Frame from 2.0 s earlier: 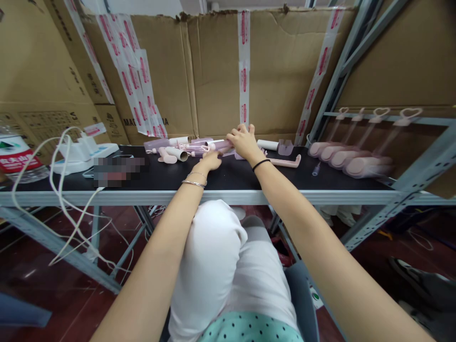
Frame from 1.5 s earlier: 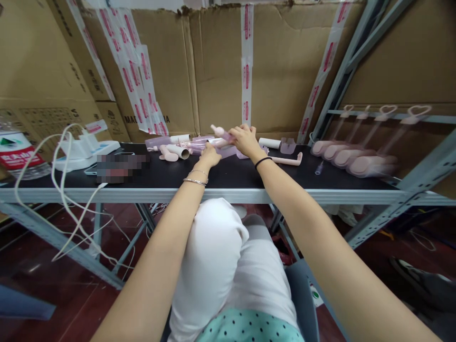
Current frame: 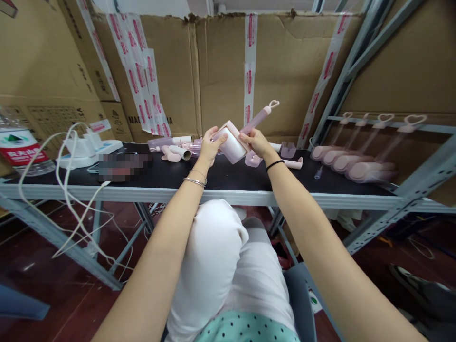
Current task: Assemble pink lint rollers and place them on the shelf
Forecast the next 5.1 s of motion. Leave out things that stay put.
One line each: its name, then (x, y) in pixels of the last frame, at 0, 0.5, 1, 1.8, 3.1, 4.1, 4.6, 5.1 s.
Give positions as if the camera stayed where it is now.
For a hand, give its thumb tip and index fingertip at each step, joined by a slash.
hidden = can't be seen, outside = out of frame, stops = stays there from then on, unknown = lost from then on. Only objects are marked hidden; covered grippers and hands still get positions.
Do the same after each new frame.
pink lint roller with heart handle: (240, 136) (229, 133) (309, 108) (401, 167) (361, 155) (364, 159) stops
row of pink lint rollers: (351, 159) (351, 159) (351, 159) (351, 159) (326, 147) stops
pink roller bracket: (292, 163) (292, 163) (292, 163) (292, 163) (292, 163) (251, 162) hidden hidden
translucent purple roller cover: (254, 159) (254, 159) (254, 159) (254, 159) (254, 159) (230, 150) stops
left hand: (227, 132)/(218, 125) (216, 124)/(211, 123) (216, 127)/(212, 128) (218, 132)/(215, 132) (225, 139)/(220, 137) (232, 159)/(225, 150) (233, 160)/(223, 159) (225, 154)/(241, 145)
right hand: (236, 134)/(240, 134) (229, 136)/(230, 132) (303, 121)/(312, 111) (363, 182)/(396, 174) (345, 158)/(355, 144) (236, 165)/(234, 159) (254, 160)/(251, 153) (253, 159)/(252, 153)

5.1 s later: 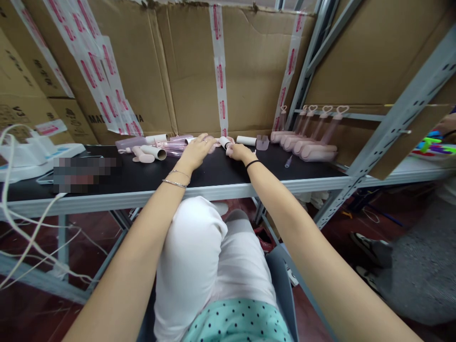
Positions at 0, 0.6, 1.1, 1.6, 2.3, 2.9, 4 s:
white adhesive roll: (225, 143) (225, 143) (225, 142) (224, 143) (224, 136) (224, 130) (211, 143)
round pink end cap: hidden hidden hidden hidden (209, 157) (208, 160) (200, 144)
left hand: (200, 151)/(216, 142) (200, 154)/(196, 145) (199, 153)/(193, 146) (199, 153)/(193, 146) (204, 152)/(207, 147) (210, 164)/(209, 163) (199, 147)/(202, 144)
right hand: (230, 155)/(228, 149) (227, 153)/(229, 148) (228, 146)/(226, 141) (226, 142)/(224, 145) unknown

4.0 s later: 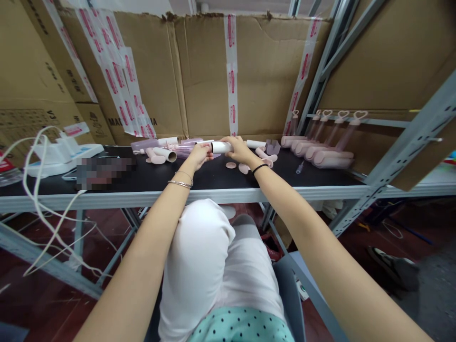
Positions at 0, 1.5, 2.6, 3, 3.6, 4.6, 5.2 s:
white adhesive roll: (222, 146) (218, 146) (220, 152) (218, 146) (217, 142) (219, 155) (220, 155)
round pink end cap: (235, 156) (235, 156) (235, 156) (241, 155) (233, 140) (220, 142) (224, 141)
left hand: (210, 149)/(213, 146) (203, 131)/(215, 142) (213, 141)/(212, 143) (211, 140)/(208, 141) (212, 141)/(208, 140) (222, 152)/(219, 138) (222, 152)/(218, 140)
right hand: (228, 156)/(220, 143) (222, 155)/(216, 142) (238, 140)/(233, 137) (242, 157)/(237, 155) (231, 142)/(227, 138) (229, 146)/(219, 140) (232, 142)/(223, 133)

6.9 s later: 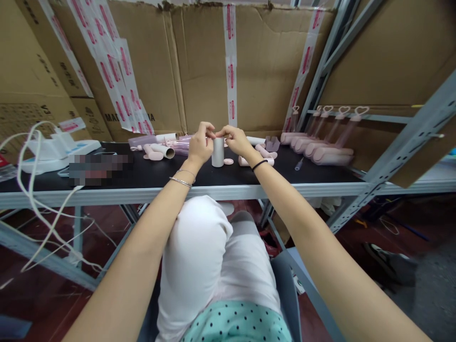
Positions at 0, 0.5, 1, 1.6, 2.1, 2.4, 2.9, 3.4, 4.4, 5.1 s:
white adhesive roll: (218, 152) (216, 150) (215, 151) (212, 148) (201, 139) (206, 142) (209, 142) (206, 143) (205, 145) (208, 147)
pink roller bracket: (255, 161) (255, 161) (257, 160) (226, 133) (206, 132) (211, 136) (216, 139) (212, 138) (209, 147) (215, 148)
left hand: (209, 142)/(214, 127) (203, 139)/(207, 133) (218, 143)/(214, 133) (220, 142)/(215, 137) (207, 126)/(202, 129) (214, 130)/(210, 132) (215, 129)/(213, 131) (214, 128)/(214, 134) (210, 130)/(211, 142) (212, 131)/(216, 139)
right hand: (228, 141)/(216, 139) (221, 148)/(214, 137) (228, 151)/(227, 139) (231, 126)/(227, 133) (210, 122)/(209, 131) (209, 126)/(210, 126) (220, 120)/(211, 124) (214, 124)/(208, 127) (209, 128)/(208, 133) (216, 130)/(213, 137)

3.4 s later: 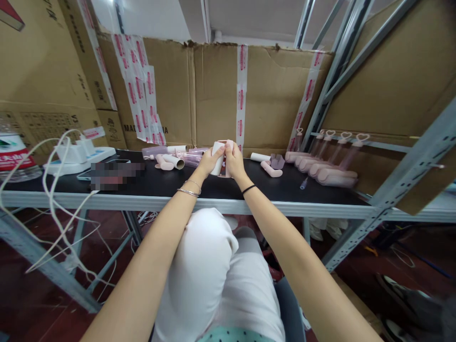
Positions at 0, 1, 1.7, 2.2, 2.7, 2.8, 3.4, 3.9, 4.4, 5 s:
white adhesive roll: (217, 158) (215, 159) (218, 161) (219, 161) (220, 160) (221, 157) (237, 151) (240, 145) (233, 154) (230, 159)
pink roller bracket: (229, 157) (224, 160) (227, 162) (229, 162) (229, 161) (231, 158) (238, 158) (242, 137) (235, 149) (231, 154)
translucent purple roller cover: hidden hidden hidden hidden hidden hidden (218, 161) (228, 164) (230, 166) (231, 169)
left hand: (226, 145)/(224, 150) (221, 146)/(221, 156) (223, 147)/(225, 154) (224, 146)/(227, 156) (222, 143)/(228, 153) (214, 141)/(222, 148) (215, 166)/(206, 155) (225, 159)/(213, 141) (227, 164)/(218, 144) (226, 174)/(221, 151)
right hand: (227, 142)/(220, 143) (221, 144)/(218, 148) (227, 146)/(223, 151) (229, 145)/(223, 153) (230, 146)/(224, 152) (234, 142)/(228, 146) (250, 144)/(247, 145) (240, 139)/(245, 130) (233, 152)/(229, 143) (231, 155)/(223, 148)

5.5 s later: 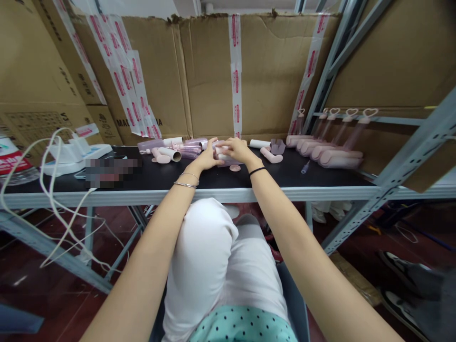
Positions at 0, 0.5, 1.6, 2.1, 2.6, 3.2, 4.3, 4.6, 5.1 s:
white adhesive roll: (225, 154) (231, 155) (230, 155) (229, 156) (228, 157) (230, 157) (231, 159) (231, 157) (238, 144)
pink roller bracket: (225, 149) (230, 149) (229, 151) (228, 152) (227, 153) (229, 153) (230, 154) (229, 152) (238, 138)
translucent purple roller cover: (228, 161) (231, 160) (230, 160) (229, 161) (228, 162) (230, 162) (231, 163) (231, 162) (238, 148)
purple handle with pink heart: hidden hidden (190, 149) (177, 148) (202, 115) (242, 125) (232, 128) (233, 128) (252, 111)
left hand: (223, 164)/(217, 139) (223, 163)/(217, 139) (220, 163)/(227, 147) unknown
right hand: (224, 151)/(216, 147) (265, 152)/(268, 146) (260, 145)/(267, 142) (186, 158)/(183, 155) (212, 129)/(209, 121) (236, 121)/(234, 119) (226, 128)/(228, 132) (226, 131)/(228, 136) (242, 134)/(244, 137)

